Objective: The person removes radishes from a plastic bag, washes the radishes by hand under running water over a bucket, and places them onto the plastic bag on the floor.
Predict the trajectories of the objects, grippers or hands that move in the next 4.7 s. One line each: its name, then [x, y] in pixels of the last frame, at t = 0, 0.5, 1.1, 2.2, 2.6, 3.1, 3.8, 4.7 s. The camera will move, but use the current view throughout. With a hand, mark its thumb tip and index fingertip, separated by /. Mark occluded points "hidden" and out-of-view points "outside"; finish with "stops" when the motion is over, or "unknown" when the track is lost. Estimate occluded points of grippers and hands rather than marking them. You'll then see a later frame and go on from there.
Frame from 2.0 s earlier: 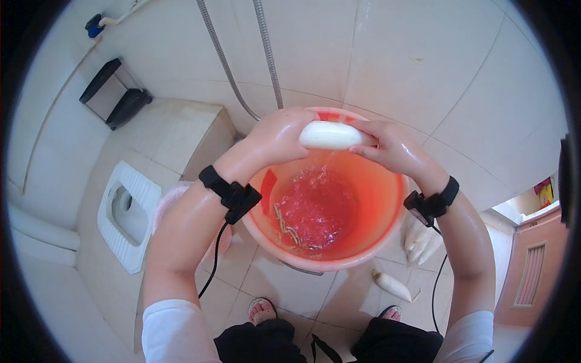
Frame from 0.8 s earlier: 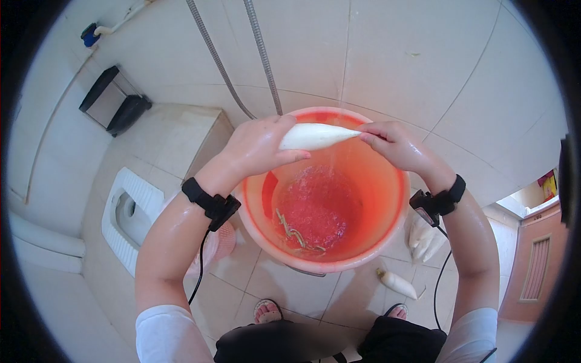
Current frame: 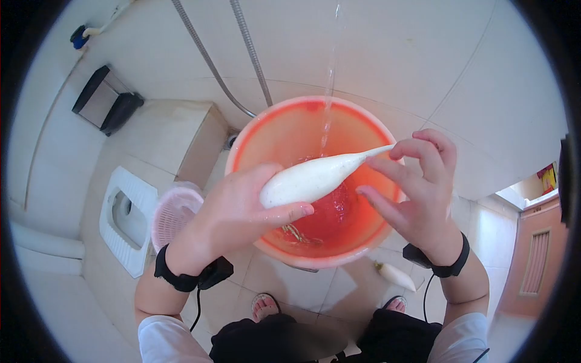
white radish: [311, 180] [368, 210] [373, 216] [366, 215] [359, 200] [362, 198] [362, 203] [362, 204]
left hand: [307, 212]/[290, 184] [368, 236]/[350, 210] [361, 242]/[354, 217] [361, 239]/[352, 212] [358, 226]/[341, 198] [360, 225]/[345, 196] [358, 228]/[350, 203] [360, 230]/[351, 207]
right hand: [373, 188]/[377, 163] [405, 216]/[406, 201] [417, 200]/[421, 196] [407, 210]/[408, 206] [411, 208]/[417, 204] [419, 200]/[421, 190] [408, 202]/[410, 195] [440, 180]/[436, 183]

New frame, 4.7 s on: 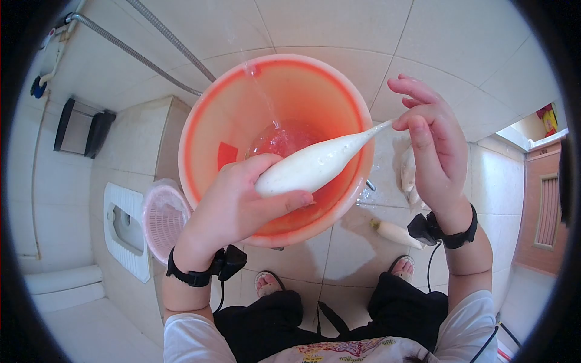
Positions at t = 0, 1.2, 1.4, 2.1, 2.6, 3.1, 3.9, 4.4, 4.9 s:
white radish: [308, 168] [300, 167] [295, 166] [238, 131] [230, 109] [238, 91] [260, 94] [451, 135] [474, 154]
left hand: [307, 201]/[297, 174] [301, 201]/[288, 169] [299, 198]/[284, 166] [243, 156]/[225, 134] [238, 129]/[222, 113] [248, 113]/[233, 84] [250, 99]/[250, 90] [290, 181]/[299, 157] [338, 230]/[347, 196]
right hand: [403, 122]/[399, 127] [379, 132]/[384, 126] [357, 144]/[353, 132] [322, 94]/[326, 84] [285, 87]/[292, 77] [272, 72]/[287, 84] [290, 84]/[310, 93] [508, 151]/[495, 161] [489, 159]/[489, 176]

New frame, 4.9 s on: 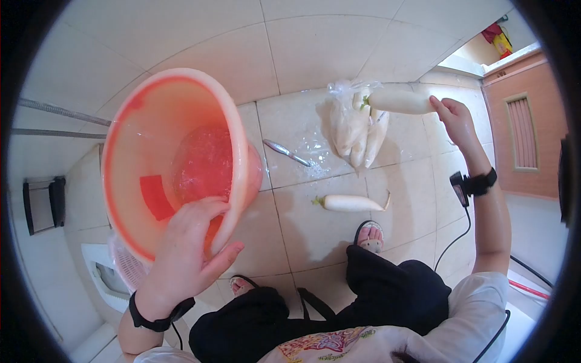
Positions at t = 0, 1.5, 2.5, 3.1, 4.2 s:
white radish: [400, 101] [332, 119] stops
white radish with a long curved root: [350, 203] [347, 202] [244, 136] [172, 174] [159, 165]
left hand: [235, 245]/[228, 211] [233, 238]/[226, 204] [179, 231]/[152, 191] [126, 172]/[150, 159] [114, 131]/[126, 120]
right hand: [430, 97]/[437, 117] [349, 214]/[347, 193] [236, 192]/[239, 138] [152, 210]/[167, 176] [156, 212]/[156, 148]

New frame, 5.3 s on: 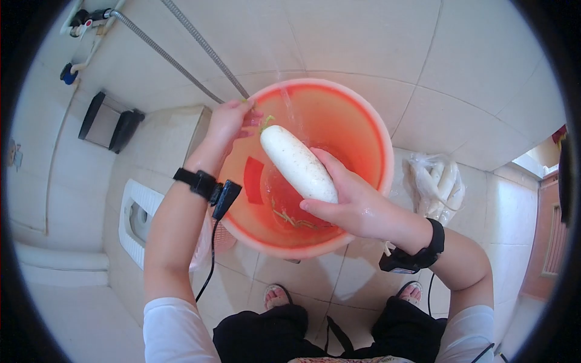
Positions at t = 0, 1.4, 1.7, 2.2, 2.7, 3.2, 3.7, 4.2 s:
white radish with a long curved root: [300, 168] [312, 156] [316, 150] [295, 134] [309, 130] [302, 139] [310, 140] [315, 136]
left hand: [251, 98]/[256, 107] [285, 93]/[291, 93] [304, 127]/[315, 130] [283, 114]/[281, 99] [317, 133]/[301, 100] [297, 114]/[309, 122] [308, 108]/[307, 110] [331, 151]/[322, 119]
right hand: [302, 205]/[304, 155] [313, 196]/[327, 136] [312, 189]/[332, 130] [313, 191]/[327, 136] [302, 168]/[304, 147] [306, 191]/[315, 166] [308, 185]/[320, 156] [314, 170]/[317, 147]

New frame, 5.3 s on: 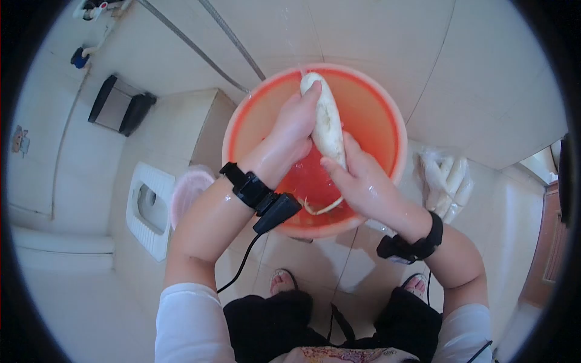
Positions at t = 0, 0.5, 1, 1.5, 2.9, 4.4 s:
left hand: [316, 85]/[325, 91] [305, 78]/[317, 85] [322, 96]/[328, 97] [332, 102]/[331, 92] [329, 104]/[327, 96] [313, 69]/[321, 79]
right hand: [324, 160]/[331, 136] [322, 165]/[328, 138] [327, 155]/[333, 133] [330, 156]/[332, 132] [328, 164]/[338, 133] [328, 159]/[341, 126]

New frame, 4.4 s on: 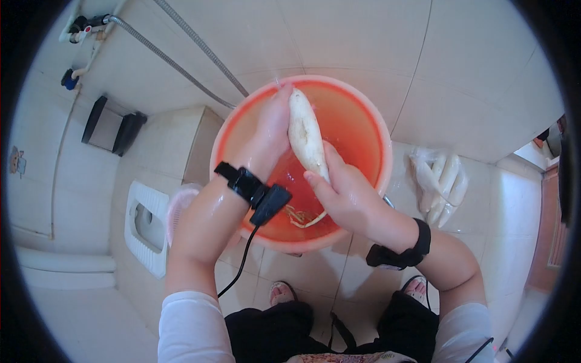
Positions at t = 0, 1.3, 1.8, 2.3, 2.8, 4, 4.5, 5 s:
white radish with a long curved root: [307, 136] [307, 136] [303, 143] [305, 143] [297, 145] [299, 144] [308, 138] [291, 129]
left hand: [292, 83]/[301, 92] [299, 107]/[305, 111] [294, 95]/[299, 101] [301, 88]/[305, 98] [287, 94]/[298, 102] [284, 95]/[295, 99] [302, 105]/[305, 106] [264, 84]/[283, 90]
right hand: [309, 175]/[321, 139] [309, 177]/[323, 144] [311, 183]/[321, 152] [308, 178]/[320, 144] [306, 188]/[319, 154] [309, 190]/[320, 161] [310, 177]/[326, 143] [302, 185]/[316, 140]

